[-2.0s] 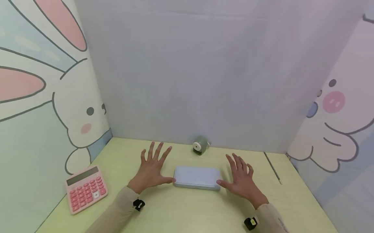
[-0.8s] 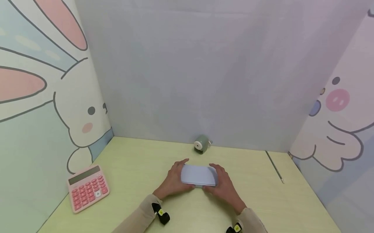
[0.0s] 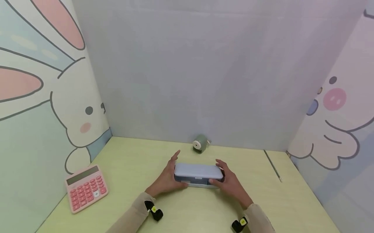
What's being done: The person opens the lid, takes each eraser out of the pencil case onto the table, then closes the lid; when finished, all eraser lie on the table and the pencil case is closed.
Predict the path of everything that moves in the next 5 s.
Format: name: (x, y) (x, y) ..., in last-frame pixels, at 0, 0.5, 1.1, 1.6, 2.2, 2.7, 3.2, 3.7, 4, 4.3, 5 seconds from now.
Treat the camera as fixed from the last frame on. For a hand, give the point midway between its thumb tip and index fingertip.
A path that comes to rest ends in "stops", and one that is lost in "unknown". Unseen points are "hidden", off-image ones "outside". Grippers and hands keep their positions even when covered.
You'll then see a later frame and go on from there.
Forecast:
dark pink eraser: hidden (213, 173) (213, 173) (213, 173) (214, 171) (222, 166) (227, 169) (226, 168) hidden hidden hidden
right hand: (213, 172) (219, 161) (222, 160) (217, 174) (216, 174) (224, 168) (228, 170) (230, 169) (224, 168) (218, 170) (208, 174)

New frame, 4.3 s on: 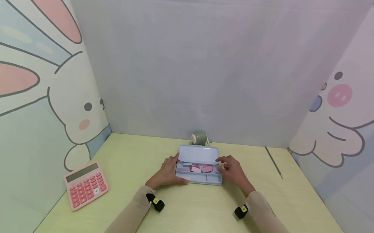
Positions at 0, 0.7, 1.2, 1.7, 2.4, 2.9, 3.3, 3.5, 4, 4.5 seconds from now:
lilac pink eraser: (207, 168) (206, 168) (209, 167) (223, 162) (239, 166) stops
right hand: (218, 168) (209, 172) (213, 170) (226, 165) (245, 169) (245, 169) (237, 165) (226, 166) (214, 170) (212, 171)

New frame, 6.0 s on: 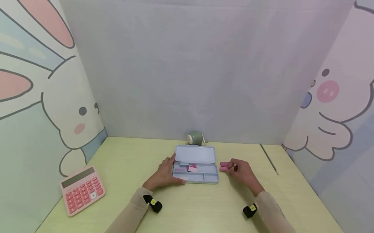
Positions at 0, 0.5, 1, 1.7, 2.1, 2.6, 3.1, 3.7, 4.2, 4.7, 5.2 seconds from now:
pale pink eraser: (192, 169) (192, 169) (192, 169) (192, 169) (192, 169) (192, 169) (193, 170) (200, 165) (207, 162) (213, 163) (221, 165)
right hand: (230, 173) (230, 173) (220, 168) (198, 170) (196, 172) (197, 173) (197, 173) (203, 167) (211, 165) (217, 166) (224, 170)

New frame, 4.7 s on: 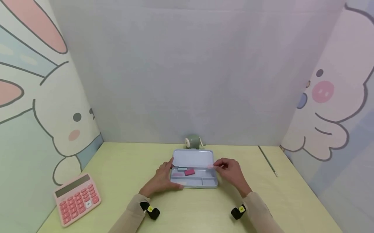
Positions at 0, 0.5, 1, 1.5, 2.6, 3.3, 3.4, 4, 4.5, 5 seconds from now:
pale pink eraser: (211, 166) (219, 168) (230, 172) (235, 174) stops
right hand: (215, 169) (223, 173) (236, 175) (244, 178) (241, 176) (207, 170) (202, 172) (194, 174) (192, 175) (195, 174)

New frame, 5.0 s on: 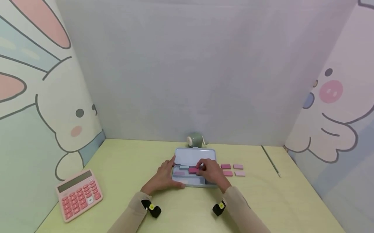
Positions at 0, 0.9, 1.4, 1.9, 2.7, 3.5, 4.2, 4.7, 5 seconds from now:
magenta eraser: (193, 170) (213, 168) (223, 175) (228, 180) stops
right hand: (197, 173) (219, 173) (229, 179) (233, 184) (233, 183) (206, 169) (187, 171) stops

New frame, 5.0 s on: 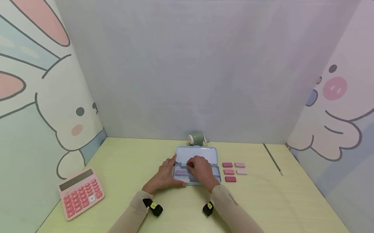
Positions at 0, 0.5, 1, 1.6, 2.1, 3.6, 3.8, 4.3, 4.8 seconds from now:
light blue eraser: (184, 166) (184, 167) (187, 167) (196, 165) (205, 166) (240, 177) (241, 178) (242, 179) hidden
right hand: (187, 169) (187, 170) (190, 169) (200, 169) (209, 170) (245, 182) (248, 183) (249, 183) (236, 179)

